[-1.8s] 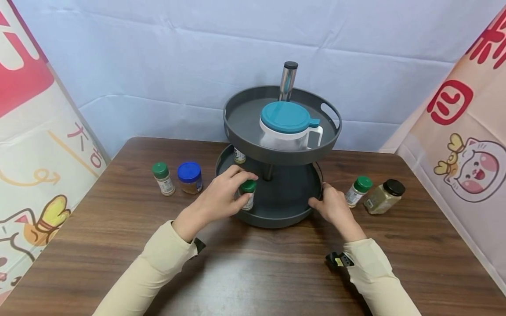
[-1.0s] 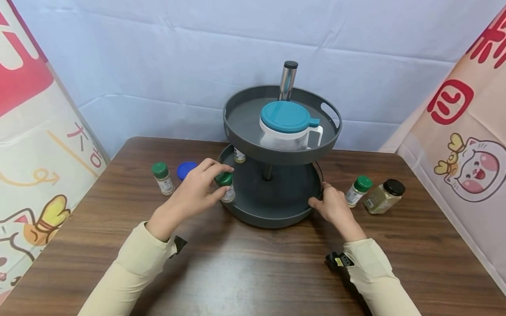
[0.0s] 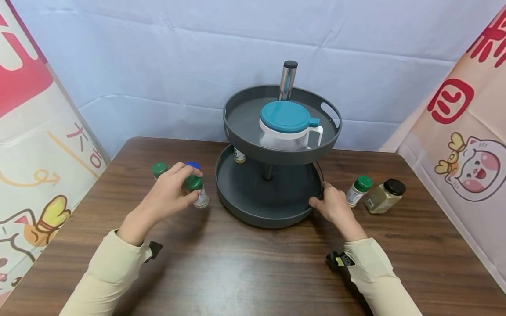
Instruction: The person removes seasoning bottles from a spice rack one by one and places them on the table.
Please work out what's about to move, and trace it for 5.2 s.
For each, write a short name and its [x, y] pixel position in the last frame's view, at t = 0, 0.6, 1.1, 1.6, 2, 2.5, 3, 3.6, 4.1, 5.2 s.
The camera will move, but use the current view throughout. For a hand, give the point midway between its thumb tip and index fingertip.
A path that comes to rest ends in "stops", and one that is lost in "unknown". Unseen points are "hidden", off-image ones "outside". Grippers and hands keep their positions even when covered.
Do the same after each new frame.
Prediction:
green-capped spice bottle: [198, 192] [185, 195] [173, 196] [161, 194] [149, 192] [143, 187] [141, 184] stops
left hand: [206, 185] [193, 188] [182, 188] [168, 185] [155, 183] [149, 178] [147, 174] [148, 174] [148, 173] [185, 186]
right hand: [324, 189] [324, 188] [324, 188] [325, 189] [325, 189] [324, 189] [325, 189] [324, 188] [324, 188] [284, 207]

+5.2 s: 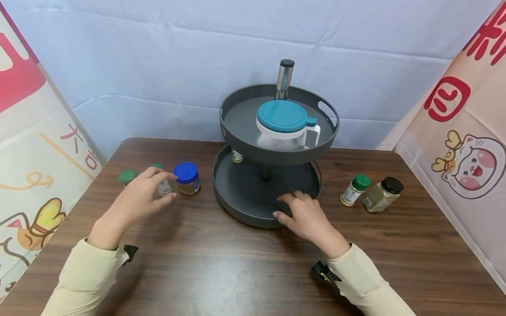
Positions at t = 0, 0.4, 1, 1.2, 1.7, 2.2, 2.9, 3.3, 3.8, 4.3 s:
left hand: [181, 187] [199, 195] [207, 198] [207, 199] [209, 202] [220, 209] [231, 218] [237, 224] stops
right hand: [282, 207] [270, 213] [268, 219] [267, 219] [277, 220] [289, 219] [302, 216] [306, 213] stops

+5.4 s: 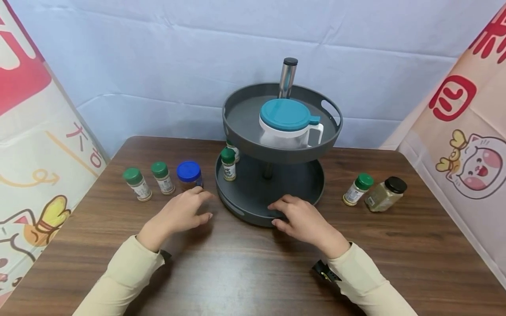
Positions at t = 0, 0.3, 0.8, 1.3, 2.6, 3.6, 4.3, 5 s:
left hand: [219, 207] [214, 202] [212, 198] [212, 199] [235, 218] [246, 227] [236, 218] [218, 201]
right hand: [276, 215] [269, 216] [267, 217] [267, 217] [294, 217] [309, 213] [301, 213] [272, 217]

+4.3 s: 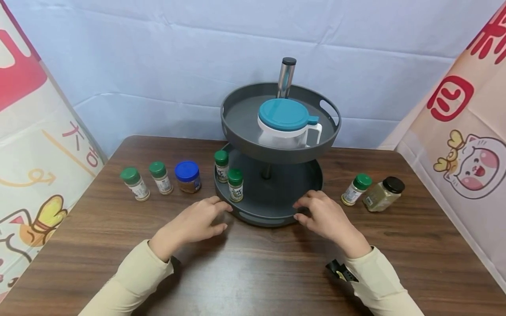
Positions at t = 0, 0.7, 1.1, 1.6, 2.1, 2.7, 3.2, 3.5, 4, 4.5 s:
left hand: [234, 218] [216, 201] [213, 201] [215, 203] [225, 210] [237, 220] [241, 223] [242, 218] [247, 211] [255, 197]
right hand: [299, 213] [271, 217] [269, 217] [272, 218] [284, 218] [299, 215] [303, 212] [310, 198] [323, 200] [324, 201]

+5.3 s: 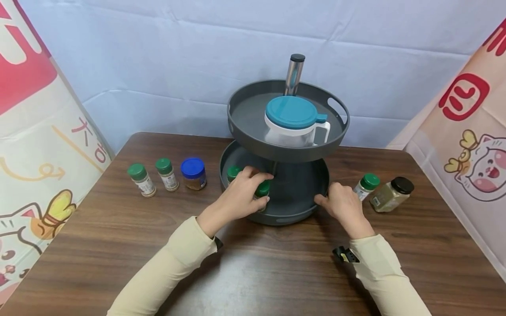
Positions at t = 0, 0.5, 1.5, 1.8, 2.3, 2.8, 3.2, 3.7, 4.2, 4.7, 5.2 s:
green-capped spice bottle: [262, 195] [262, 196] [269, 193] [270, 194] [254, 192] [233, 190] [216, 189] [195, 187] [175, 189] [166, 194] [164, 195]
left hand: [276, 188] [276, 188] [284, 186] [284, 187] [268, 184] [244, 181] [228, 181] [206, 181] [186, 184] [176, 188] [174, 188]

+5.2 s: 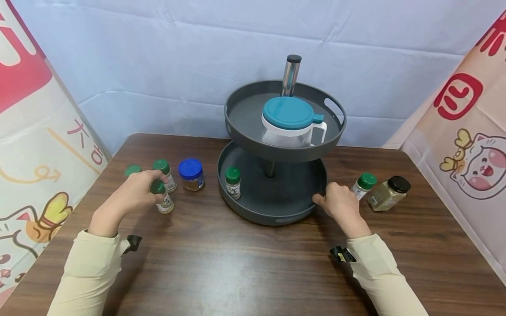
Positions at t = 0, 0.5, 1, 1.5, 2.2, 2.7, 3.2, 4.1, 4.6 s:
left hand: [172, 189] [167, 190] [169, 186] [177, 183] [206, 183] [224, 177] [243, 174] [246, 176] [244, 170]

